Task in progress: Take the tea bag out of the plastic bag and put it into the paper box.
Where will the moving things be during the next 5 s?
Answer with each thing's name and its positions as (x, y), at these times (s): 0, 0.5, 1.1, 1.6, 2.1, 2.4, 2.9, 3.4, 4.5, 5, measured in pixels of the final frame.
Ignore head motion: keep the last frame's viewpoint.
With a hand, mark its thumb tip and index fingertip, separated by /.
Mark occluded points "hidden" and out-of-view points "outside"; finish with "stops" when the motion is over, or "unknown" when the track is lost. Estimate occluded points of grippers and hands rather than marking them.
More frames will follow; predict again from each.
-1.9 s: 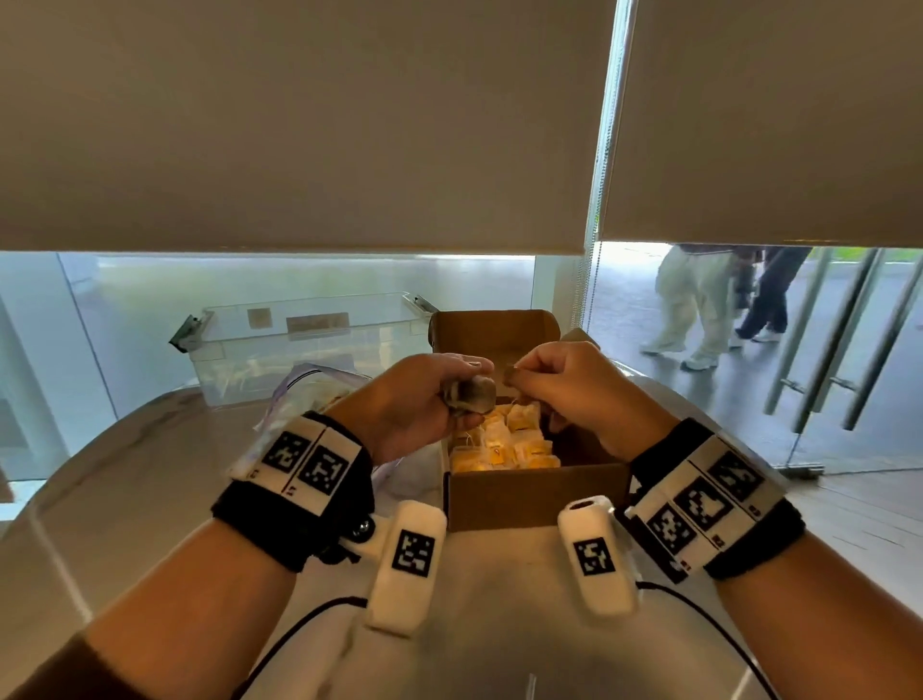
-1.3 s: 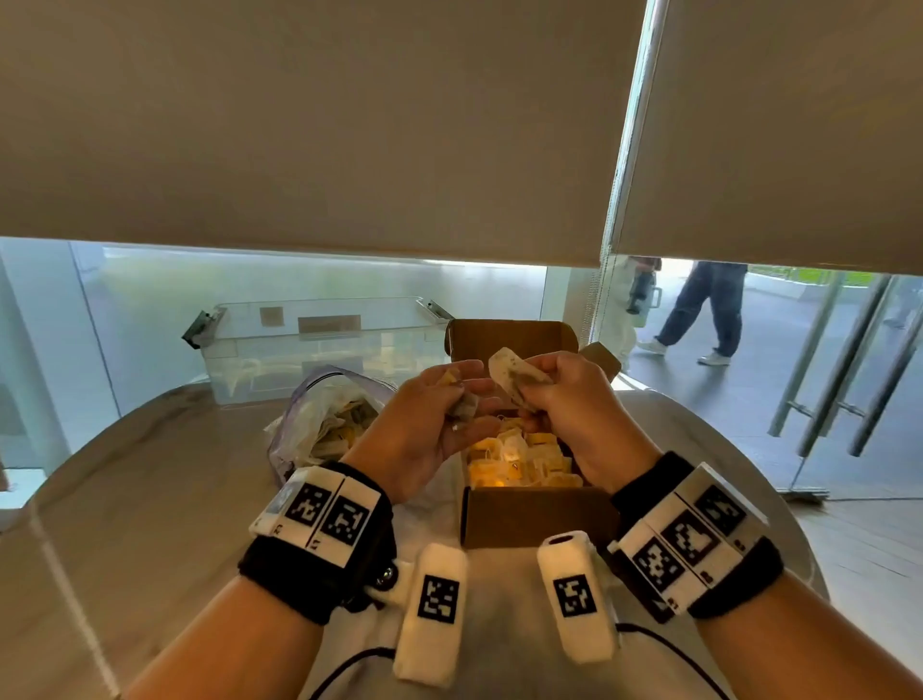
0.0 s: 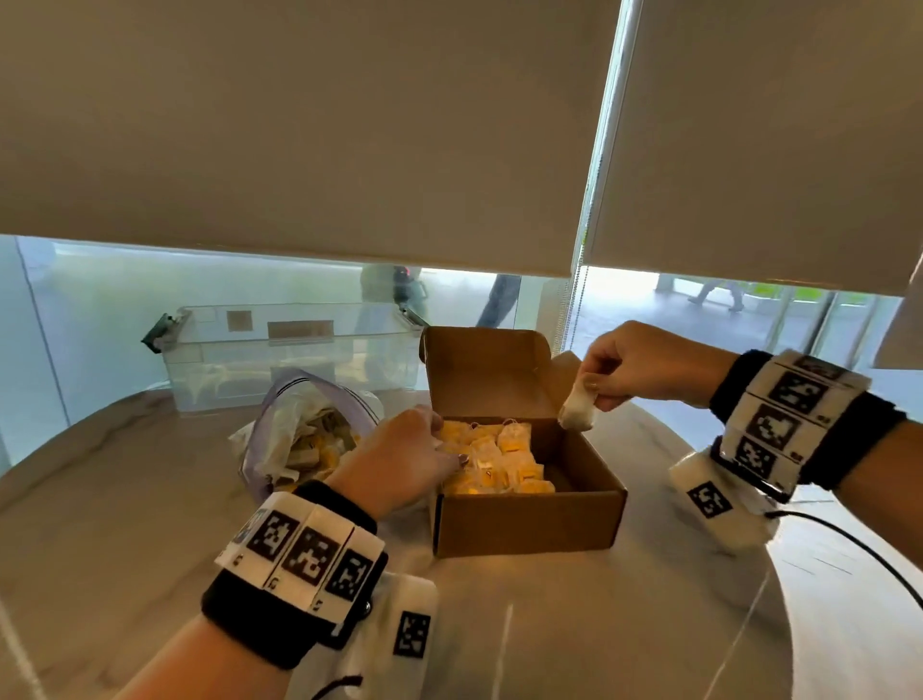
white tea bag: (578, 406) (551, 443) (554, 454) (555, 452) (555, 452) (555, 452) (555, 452) (555, 452) hidden hidden
tea bag with yellow tag: hidden hidden hidden (433, 404) (443, 400) (451, 400) (468, 397) (557, 396) (546, 446) (552, 446)
left hand: (468, 444)/(452, 416) (456, 466)/(441, 466) (460, 466)/(441, 442) (432, 394)/(446, 360) (464, 414)/(446, 350) (421, 361)/(458, 375) (460, 393)/(456, 362) (455, 457)/(454, 424) (456, 464)/(451, 425) (287, 405)/(323, 374)
right hand: (579, 385)/(575, 388) (542, 436)/(543, 423) (550, 454)/(555, 428) (508, 390)/(510, 387) (447, 395)/(449, 392) (468, 397)/(463, 380) (466, 368)/(458, 364) (556, 408)/(554, 388) (538, 461)/(543, 437) (463, 390)/(465, 377)

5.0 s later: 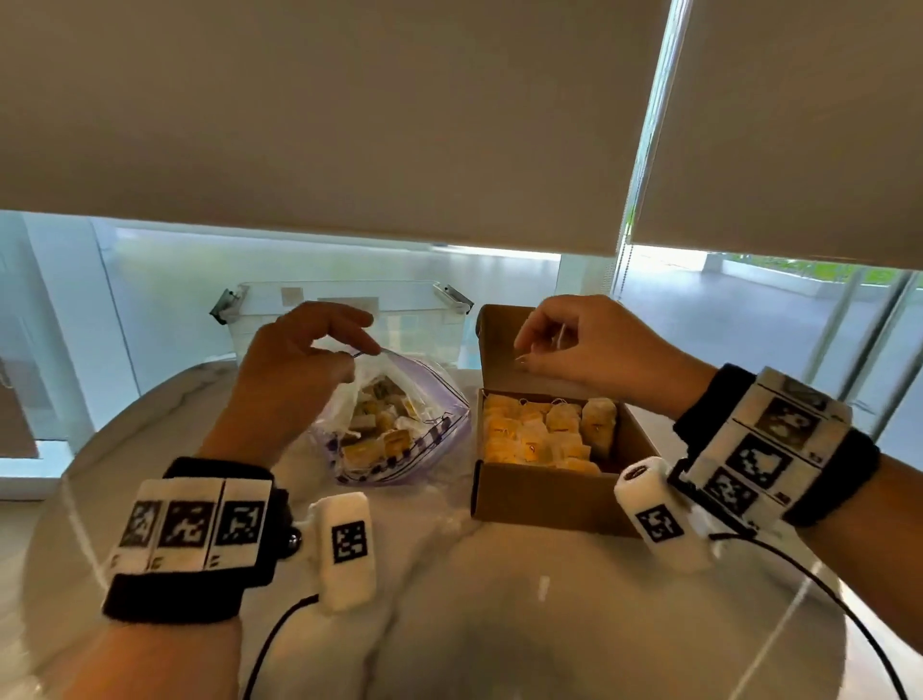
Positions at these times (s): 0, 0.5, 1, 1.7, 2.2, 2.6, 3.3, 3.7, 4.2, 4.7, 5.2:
bunch of yellow-tagged tea bags: hidden hidden (361, 448) (366, 417) (473, 364) (505, 359) (448, 382) (440, 375) (448, 401) (454, 425) (458, 424)
tea bag with yellow tag: hidden hidden hidden hidden hidden hidden (511, 357) (522, 362) (643, 384) (631, 404) (619, 424)
clear plastic zip bag with purple rim: (387, 419) (363, 424) (357, 428) (355, 428) (378, 404) stops
left hand: (345, 370)/(380, 341) (357, 438)/(364, 376) (358, 422)/(367, 374) (348, 437)/(367, 373) (430, 307)/(481, 330) (516, 339)/(519, 327) (456, 358)/(466, 338) (424, 321)/(440, 341) (491, 396)/(467, 426) (495, 441)/(463, 450) (491, 443)/(469, 439)
right hand: (512, 359)/(513, 347) (373, 416)/(352, 406) (351, 473)/(348, 437) (358, 413)/(352, 405) (469, 346)/(457, 329) (500, 351)/(501, 314) (492, 357)/(526, 326) (518, 336)/(514, 326) (632, 388)/(631, 381) (577, 440)/(583, 438) (572, 424)/(575, 421)

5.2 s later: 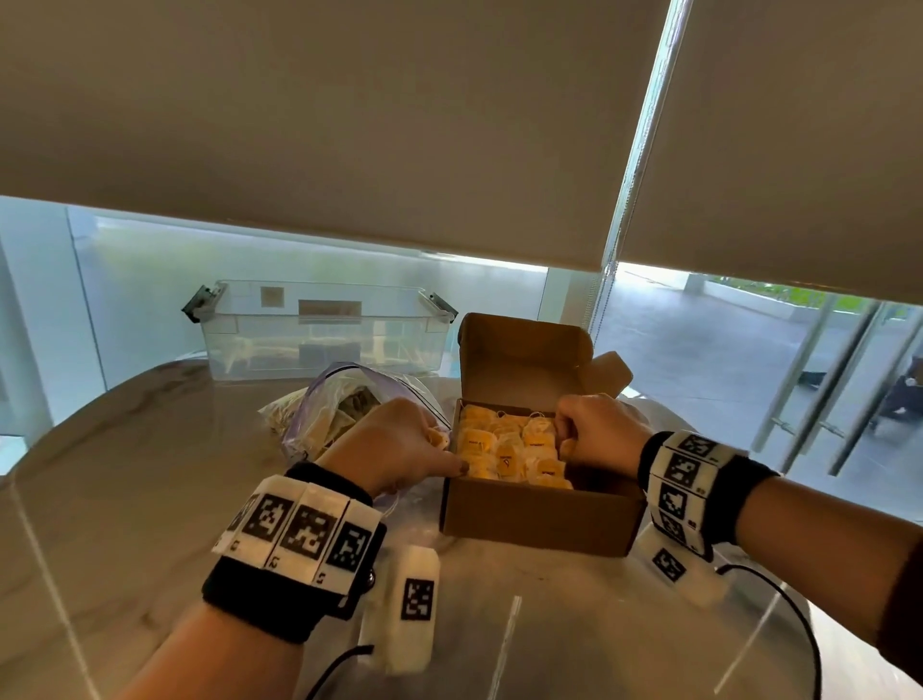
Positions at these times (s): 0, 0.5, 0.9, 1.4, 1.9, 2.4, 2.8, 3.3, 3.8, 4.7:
bunch of yellow-tagged tea bags: (437, 437) (440, 433) (458, 446) hidden hidden hidden hidden hidden hidden hidden
tea bag with yellow tag: (600, 444) (587, 464) (587, 464) (587, 464) (587, 464) (587, 464) (587, 464) hidden hidden hidden
tea bag with yellow tag: hidden (461, 379) (482, 397) (504, 374) (507, 389) (524, 390) (582, 404) (581, 452) (589, 467) (572, 443)
left hand: (470, 458)/(447, 454) (466, 374)/(464, 367) (487, 371)/(491, 400) (510, 416)/(495, 382) (494, 380)/(498, 392) (524, 414)/(515, 419) (473, 425)/(477, 417) (472, 457)/(461, 434) stops
right hand: (553, 441)/(556, 437) (576, 426)/(592, 410) (508, 390)/(502, 385) (507, 376)/(511, 369) (507, 384)/(516, 375) (516, 375)/(522, 374) (578, 400)/(572, 388) (570, 443)/(576, 442) (580, 456)/(586, 446) (570, 471)/(576, 468)

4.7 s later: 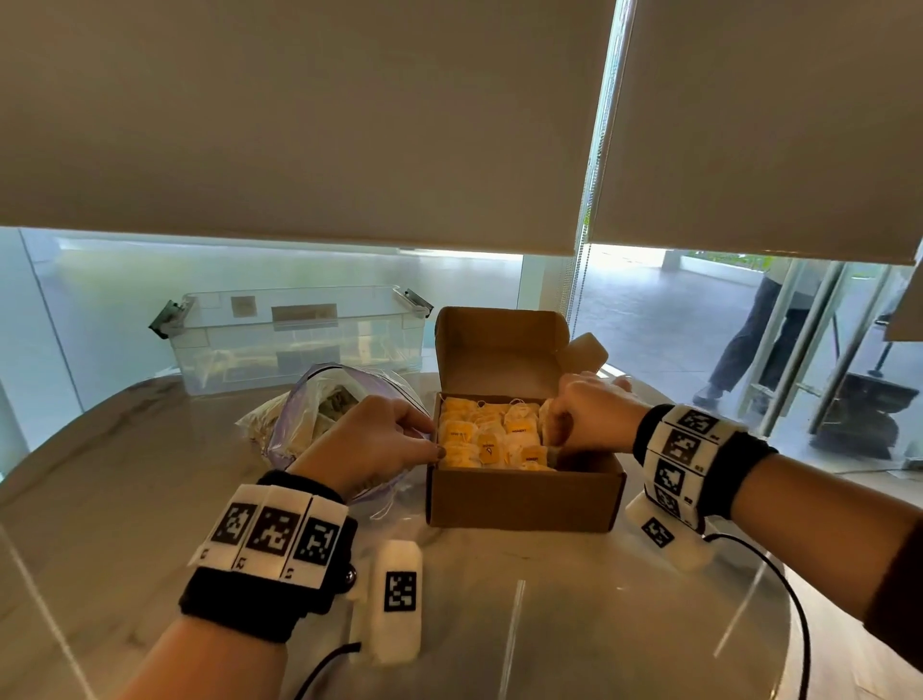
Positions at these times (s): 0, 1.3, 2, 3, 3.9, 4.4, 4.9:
tea bag with yellow tag: (549, 424) hidden (563, 443) hidden hidden hidden hidden
tea bag with yellow tag: hidden (452, 406) (490, 388) hidden hidden (563, 452) hidden
tea bag with yellow tag: hidden hidden hidden hidden (441, 387) (477, 397) (568, 439)
left hand: (448, 445)/(439, 422) (446, 382)/(467, 367) (473, 400)/(477, 394) (452, 445)/(436, 416) (442, 379)/(432, 346) (464, 406)/(461, 366) (443, 449)/(437, 425)
right hand: (551, 452)/(556, 449) (454, 393)/(464, 390) (475, 375)/(471, 361) (549, 439)/(551, 441) (435, 391)/(439, 385) (462, 394)/(464, 385) (563, 432)/(550, 428)

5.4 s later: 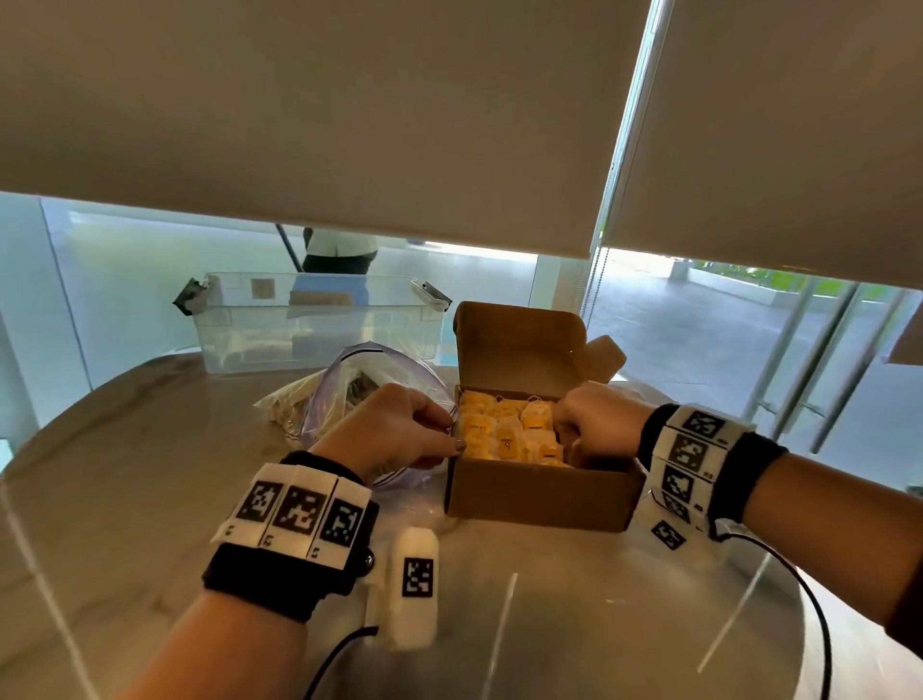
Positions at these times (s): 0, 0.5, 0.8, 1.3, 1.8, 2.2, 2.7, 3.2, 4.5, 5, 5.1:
bunch of yellow-tagged tea bags: hidden hidden hidden hidden (323, 439) (322, 446) (339, 417) (386, 371) (416, 350) (408, 346) (405, 344)
clear plastic zip bag with purple rim: (349, 394) (349, 394) (349, 394) (343, 425) (351, 413) (348, 416) (327, 425) (353, 413) stops
left hand: (463, 444)/(458, 424) (441, 421)/(446, 391) (323, 357)/(364, 348) (313, 424)/(336, 401) (303, 417)/(329, 389) (297, 417)/(319, 381) (294, 417)/(320, 365) (317, 372)/(346, 334) (428, 339)/(442, 325) (423, 337)/(429, 321) (419, 336)/(426, 322)
right hand: (567, 448)/(570, 449) (584, 428)/(579, 405) (487, 372)/(482, 356) (355, 430)/(337, 417) (303, 444)/(313, 414) (319, 448)/(309, 439) (343, 421)/(337, 354) (391, 386)/(388, 350) (432, 368)/(460, 326) (442, 363)/(460, 356) (454, 357)/(467, 349)

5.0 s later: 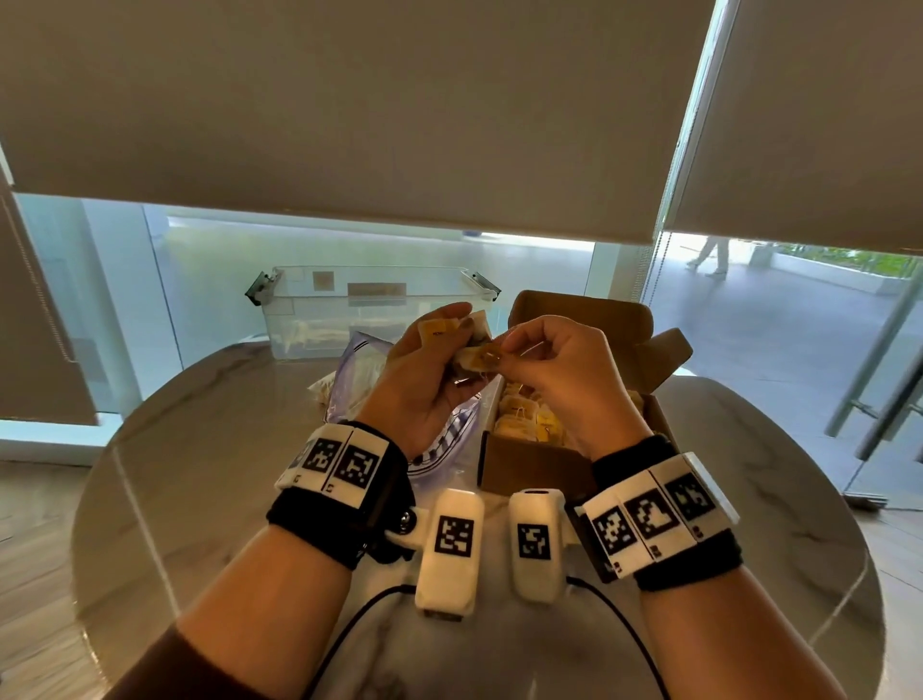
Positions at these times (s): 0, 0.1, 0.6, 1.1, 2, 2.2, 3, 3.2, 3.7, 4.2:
bunch of yellow-tagged tea bags: (450, 333) (448, 331) (446, 340) (484, 384) (476, 407) (479, 412) hidden hidden hidden hidden
tea bag with yellow tag: (477, 358) (478, 357) (507, 338) (524, 333) (516, 368) (514, 379) (634, 444) (618, 437) (621, 427) (619, 440)
left hand: (465, 324)/(471, 309) (461, 324)/(468, 310) (458, 325)/(461, 309) (497, 329)/(501, 342) (510, 356)/(505, 369) (513, 366)/(511, 371) (511, 435)/(509, 435) stops
right hand: (483, 349)/(499, 343) (494, 345)/(507, 336) (530, 333)/(530, 310) (537, 326)/(529, 313) (502, 358)/(496, 345) (509, 381)/(499, 366) (631, 452)/(636, 462) (631, 452)/(622, 469) (621, 435)/(621, 425) (627, 440)/(628, 450)

